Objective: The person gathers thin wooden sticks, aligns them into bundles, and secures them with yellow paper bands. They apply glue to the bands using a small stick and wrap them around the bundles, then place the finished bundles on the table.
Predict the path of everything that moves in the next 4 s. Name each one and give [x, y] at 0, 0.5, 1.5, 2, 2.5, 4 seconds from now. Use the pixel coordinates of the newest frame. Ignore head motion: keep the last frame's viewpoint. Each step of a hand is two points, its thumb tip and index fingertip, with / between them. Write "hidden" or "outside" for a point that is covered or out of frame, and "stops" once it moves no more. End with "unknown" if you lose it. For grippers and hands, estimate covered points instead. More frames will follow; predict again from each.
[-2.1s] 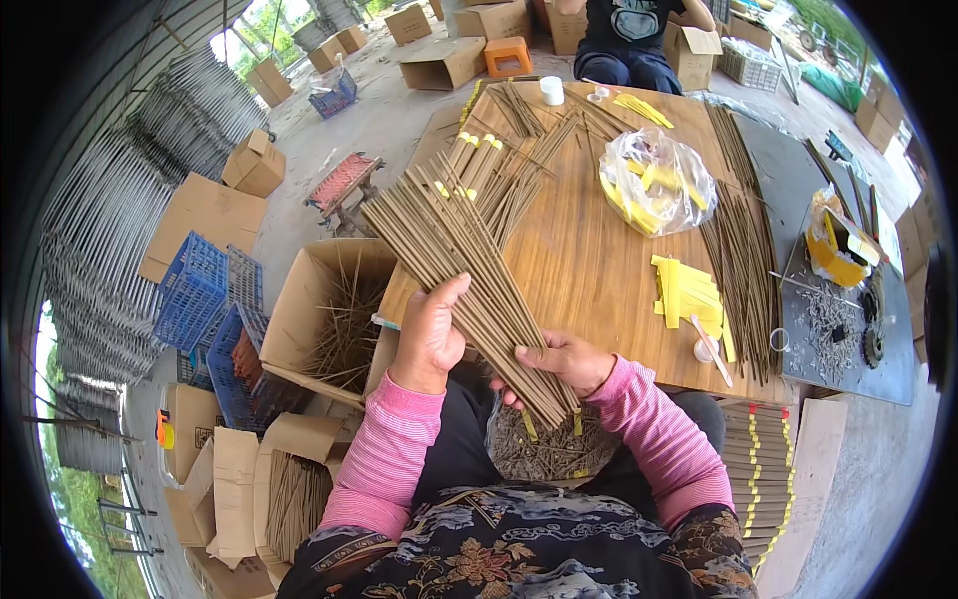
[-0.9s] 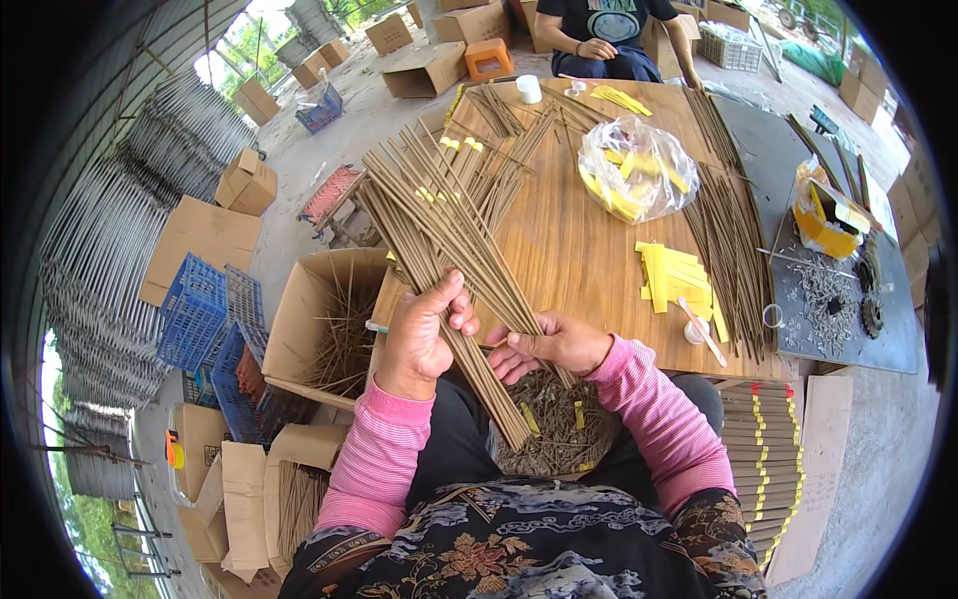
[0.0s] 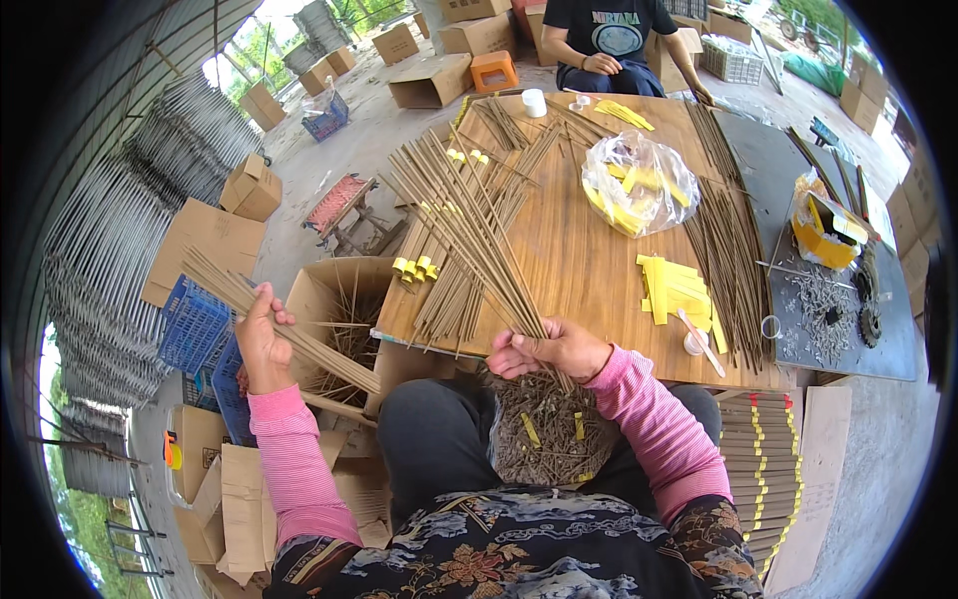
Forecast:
bundle of thin wooden sticks: [486, 270] [474, 285] [484, 286] [487, 272] [505, 221] [494, 285]
left hand: [266, 286]/[264, 287] [453, 259]/[466, 251] [455, 288]/[473, 248] [490, 244]/[495, 220] [555, 238]/[534, 198] [494, 240]/[488, 247]
right hand: [517, 338]/[499, 344] [514, 343]/[501, 355] [526, 340]/[504, 340] [524, 341]/[505, 342] [530, 304]/[542, 256] [513, 355]/[521, 348]

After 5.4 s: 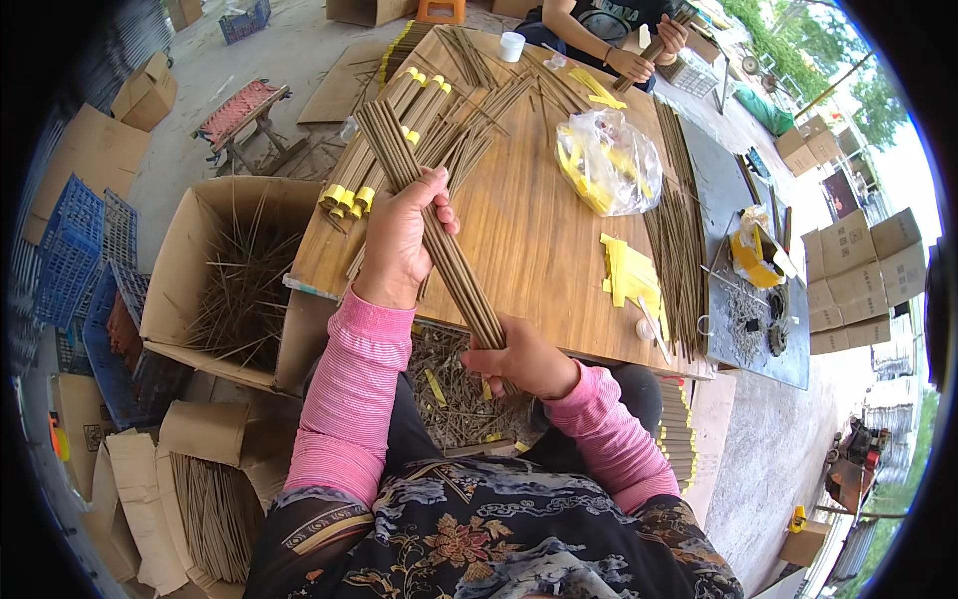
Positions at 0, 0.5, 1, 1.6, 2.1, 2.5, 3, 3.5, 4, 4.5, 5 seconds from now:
bundle of thin wooden sticks: [440, 244] [436, 246] [440, 254] [425, 236] [412, 238] [420, 248] [432, 251] [431, 242] [427, 246] [445, 221] [440, 232]
left hand: [440, 170]/[437, 178] [424, 164]/[420, 183] [426, 167]/[426, 182] [418, 163]/[415, 187] [389, 156]/[389, 184] [399, 169]/[398, 188] [419, 175]/[416, 183] [427, 175]/[419, 185] [420, 172]/[413, 188] [464, 196]/[465, 214] [445, 187]/[450, 209]
right hand: [464, 361]/[476, 356] [472, 356]/[486, 353] [474, 372]/[488, 368] [475, 336]/[494, 303] [496, 324]/[502, 318] [468, 340]/[455, 338] [463, 361]/[469, 354] [479, 326]/[494, 325] [462, 357]/[473, 354] [473, 338]/[487, 333] [481, 297]/[493, 285]

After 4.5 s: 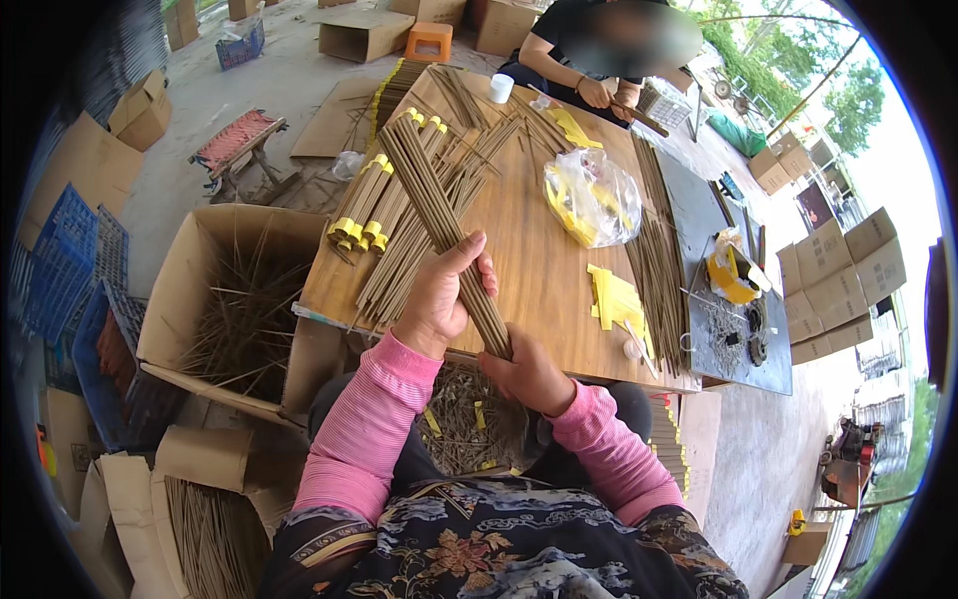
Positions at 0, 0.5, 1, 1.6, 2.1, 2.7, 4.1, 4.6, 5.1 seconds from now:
bundle of thin wooden sticks: [457, 255] [453, 264] [452, 261] [450, 259] [443, 260] [425, 254] [439, 262] [524, 247] [521, 287]
small bunch of thin wooden sticks: hidden hidden hidden [461, 247] [475, 236] [491, 248] hidden hidden hidden
left hand: [476, 232]/[476, 248] [459, 224]/[462, 244] [454, 223]/[466, 242] [439, 214]/[458, 235] [436, 215]/[451, 230] [411, 204]/[416, 223] [439, 210]/[440, 227] [570, 281]/[551, 281] [553, 256]/[537, 269]
right hand: [480, 362]/[492, 357] [490, 322]/[499, 313] [488, 318]/[505, 314] [493, 308]/[498, 309] [507, 301]/[507, 307] [487, 277]/[485, 292] [462, 367]/[468, 362] [486, 288]/[494, 259] [502, 372]/[505, 382]

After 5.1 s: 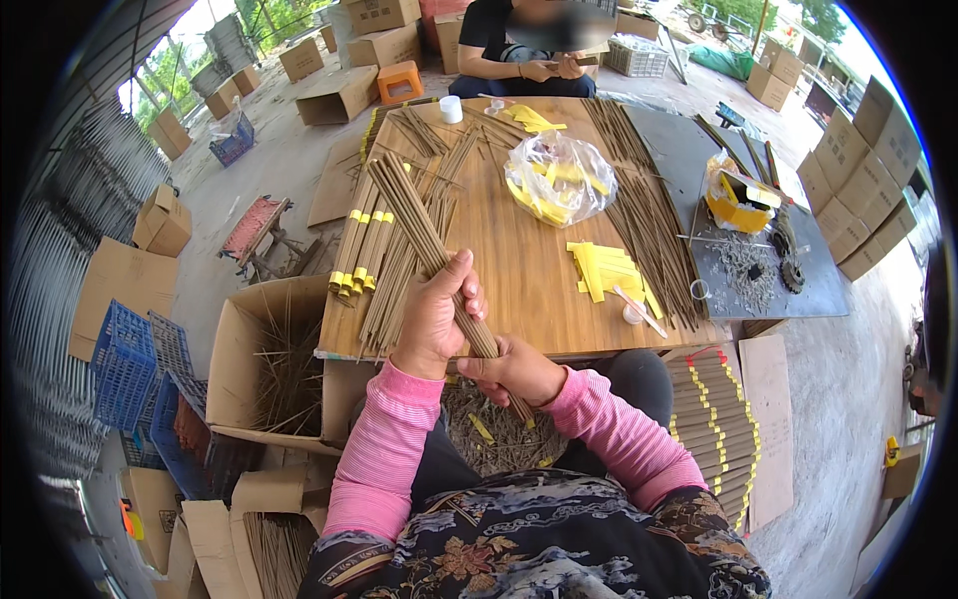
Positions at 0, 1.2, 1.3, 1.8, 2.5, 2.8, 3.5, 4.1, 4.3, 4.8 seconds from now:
bundle of thin wooden sticks: [452, 288] [481, 393] [480, 389] [475, 388] [475, 386] [472, 386] [456, 394] [445, 395] stops
single thin wooden stick: hidden hidden hidden hidden [625, 207] [641, 213] [490, 239] hidden hidden hidden
left hand: [463, 253]/[460, 268] [507, 361]/[497, 381] [508, 362]/[499, 382] [490, 361]/[488, 383] [487, 350]/[487, 372] [482, 349]/[481, 367] [460, 352]/[473, 377] [444, 355]/[472, 366] [445, 359]/[472, 367] [445, 352]/[459, 377]
right hand: [461, 366]/[473, 375] [478, 274]/[461, 253] [471, 271]/[457, 250] [450, 265]/[458, 260] [696, 117]/[695, 121] [706, 196]/[707, 198] [554, 226]/[550, 208] [476, 424]/[460, 401] [476, 429]/[461, 405] [482, 444]/[481, 431]

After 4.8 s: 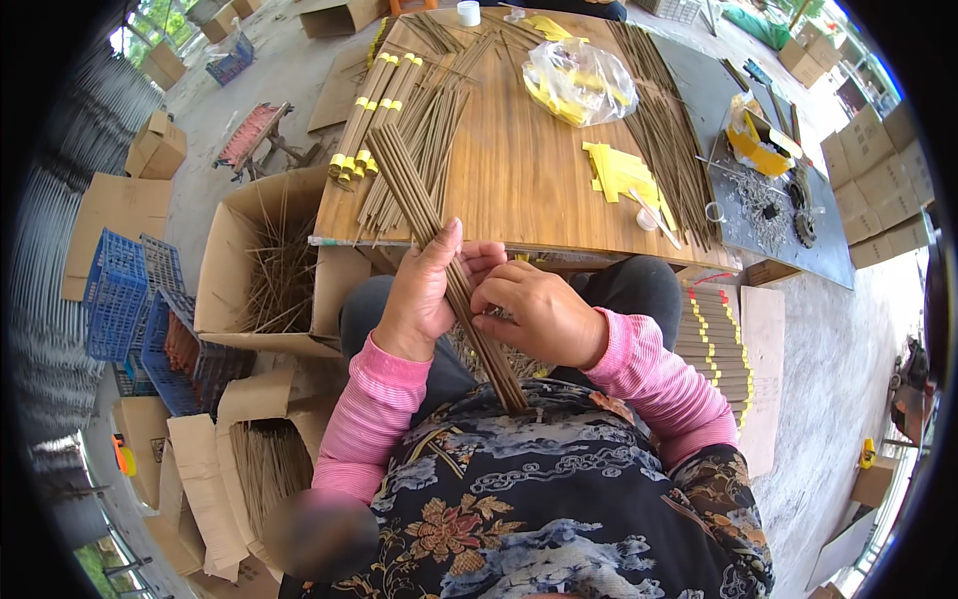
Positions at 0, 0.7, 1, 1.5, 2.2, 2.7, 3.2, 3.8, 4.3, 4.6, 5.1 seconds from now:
bundle of thin wooden sticks: [449, 274] [366, 202] [398, 128] [451, 135] [438, 206] [433, 232] [411, 200] [404, 204] [400, 184] stops
left hand: [452, 218]/[465, 249] [344, 151]/[359, 178] [454, 121]/[448, 140] [501, 141]/[491, 155] [439, 149]/[442, 179] [414, 157]/[420, 185] [388, 139]/[396, 168] [364, 139]/[371, 166] [383, 146]/[394, 166] [398, 150]/[401, 175] [382, 149]/[388, 179]
right hand: [486, 325]/[486, 310] [516, 282]/[515, 262] [533, 239]/[530, 228] [526, 228]/[528, 206] [468, 290]/[484, 294] [463, 322]/[478, 320] [464, 306]/[478, 301] [452, 298]/[464, 291] [450, 279]/[463, 277] [443, 273]/[458, 272] [443, 289]/[460, 289]

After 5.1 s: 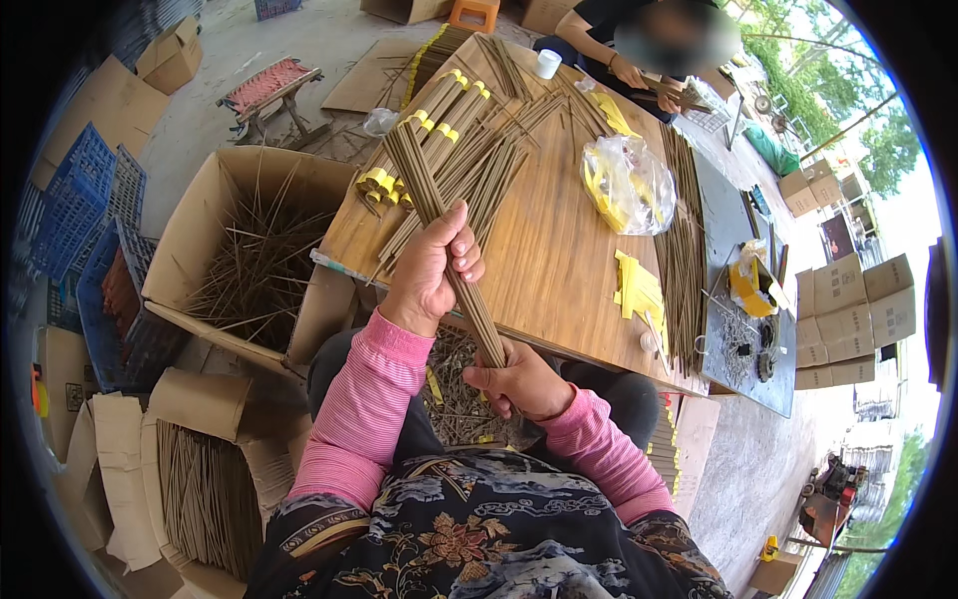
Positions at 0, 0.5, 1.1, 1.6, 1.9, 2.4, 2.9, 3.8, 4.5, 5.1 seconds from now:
bundle of thin wooden sticks: [452, 255] [447, 256] [449, 245] [433, 225] [429, 222] [419, 235] [382, 234] [443, 230] [445, 252] [446, 271]
a few thin wooden sticks: hidden hidden hidden hidden hidden hidden [553, 319] [515, 232] stops
left hand: [455, 200]/[448, 237] [450, 199]/[450, 233] [465, 209]/[463, 247] [455, 206]/[459, 245] [455, 209]/[459, 245] [415, 188]/[424, 227] [364, 177]/[376, 209] [459, 204]/[460, 236] [436, 193]/[441, 225] [425, 187]/[433, 210]
right hand: [468, 375]/[478, 374] [467, 370]/[480, 370] [462, 360]/[479, 359] [482, 330]/[501, 321] [483, 329]/[500, 320] [508, 361]/[518, 351] [591, 393]/[593, 387] [455, 337]/[474, 325] [460, 361]/[468, 363] [473, 365]/[485, 373]

